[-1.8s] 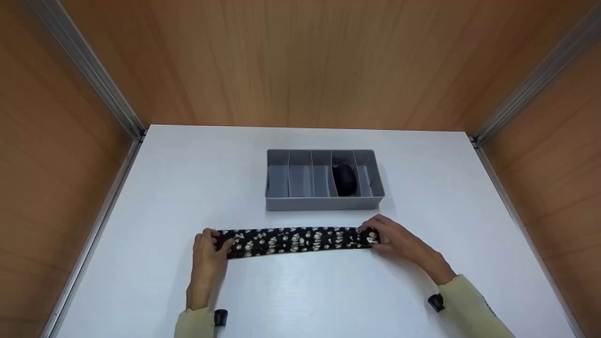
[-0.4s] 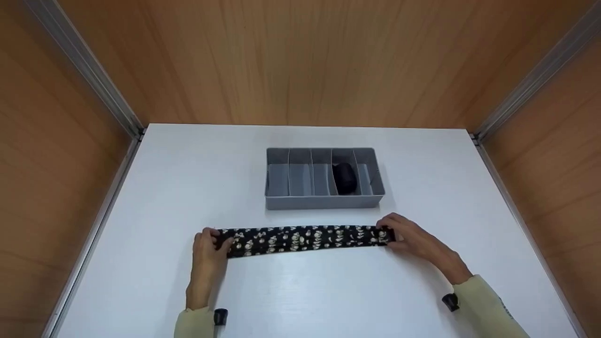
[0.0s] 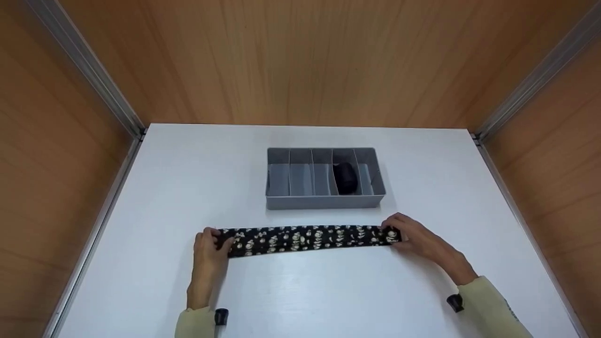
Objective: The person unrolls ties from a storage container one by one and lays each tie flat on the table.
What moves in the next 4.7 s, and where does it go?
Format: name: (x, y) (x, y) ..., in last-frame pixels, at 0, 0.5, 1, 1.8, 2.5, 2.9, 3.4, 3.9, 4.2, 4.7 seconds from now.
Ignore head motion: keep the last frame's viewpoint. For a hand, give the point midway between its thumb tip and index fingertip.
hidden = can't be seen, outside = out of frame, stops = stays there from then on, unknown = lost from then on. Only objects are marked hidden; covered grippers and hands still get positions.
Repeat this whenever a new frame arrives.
black tie with cream pattern: (311, 238) (313, 237) (314, 237) (318, 237) (321, 237) (322, 237) (324, 237) (327, 237) stops
right hand: (383, 238) (387, 236) (391, 238) (401, 238) (409, 237) (412, 237) (415, 238) (419, 238) (422, 238) (428, 239)

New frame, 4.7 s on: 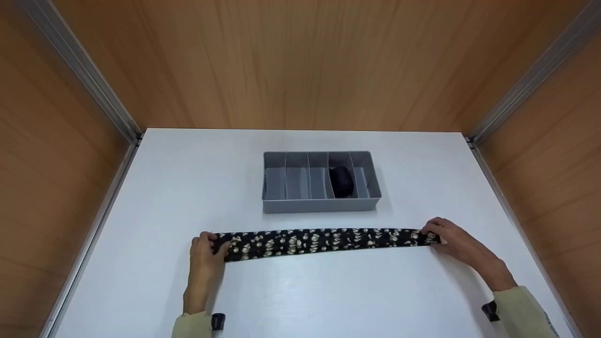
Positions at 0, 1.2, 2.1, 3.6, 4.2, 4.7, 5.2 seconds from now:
black tie with cream pattern: (326, 240) (329, 240) (334, 240) (342, 239) (345, 239) stops
right hand: (424, 241) (432, 241) (441, 241) (459, 243) (468, 242) (471, 241) (477, 236)

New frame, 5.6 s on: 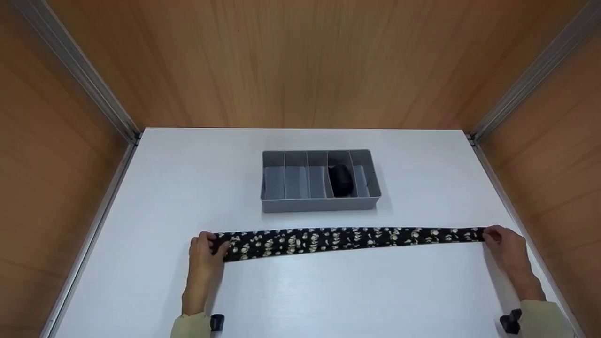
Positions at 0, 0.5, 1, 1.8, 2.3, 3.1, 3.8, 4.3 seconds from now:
right hand: (480, 235) (481, 234) (482, 234) (482, 221) (475, 211) (456, 194) (434, 185) (413, 178)

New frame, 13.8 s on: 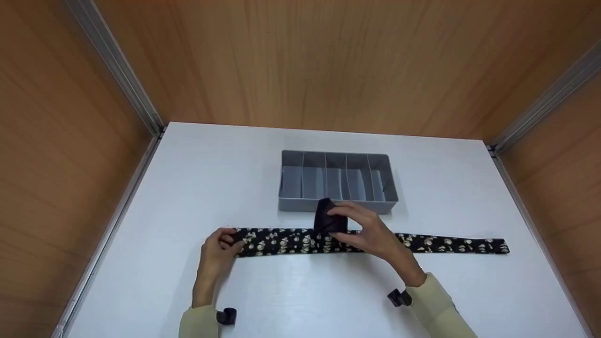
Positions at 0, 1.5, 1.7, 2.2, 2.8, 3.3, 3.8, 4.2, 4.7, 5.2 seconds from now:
rolled dark purple tie: (330, 219) (287, 246) (283, 250) (270, 261) (257, 273) (254, 278) (244, 278) (235, 280) (228, 279) (223, 279)
left hand: (235, 238) (235, 238) (235, 238) (234, 238) (232, 238) (225, 242) (221, 257) (211, 260) (210, 267) (205, 276)
right hand: (327, 225) (283, 250) (277, 254) (263, 264) (248, 275) (243, 280) (235, 281) (225, 284) (218, 277) (214, 277)

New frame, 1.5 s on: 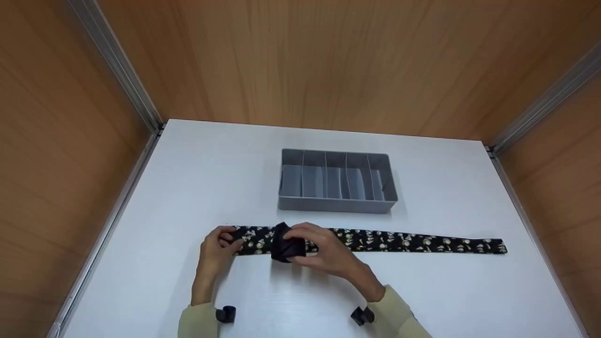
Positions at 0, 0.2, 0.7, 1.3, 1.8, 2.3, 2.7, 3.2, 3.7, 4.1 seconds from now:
rolled dark purple tie: (287, 244) (283, 248) (270, 260) (257, 271) (253, 276) (244, 276) (235, 278) (227, 277) (222, 276) (222, 276)
left hand: (234, 236) (234, 236) (234, 236) (231, 236) (225, 240) (220, 255) (211, 258) (209, 265) (204, 273) (204, 275)
right hand: (283, 249) (277, 253) (262, 262) (248, 273) (243, 278) (234, 279) (224, 282) (217, 274) stops

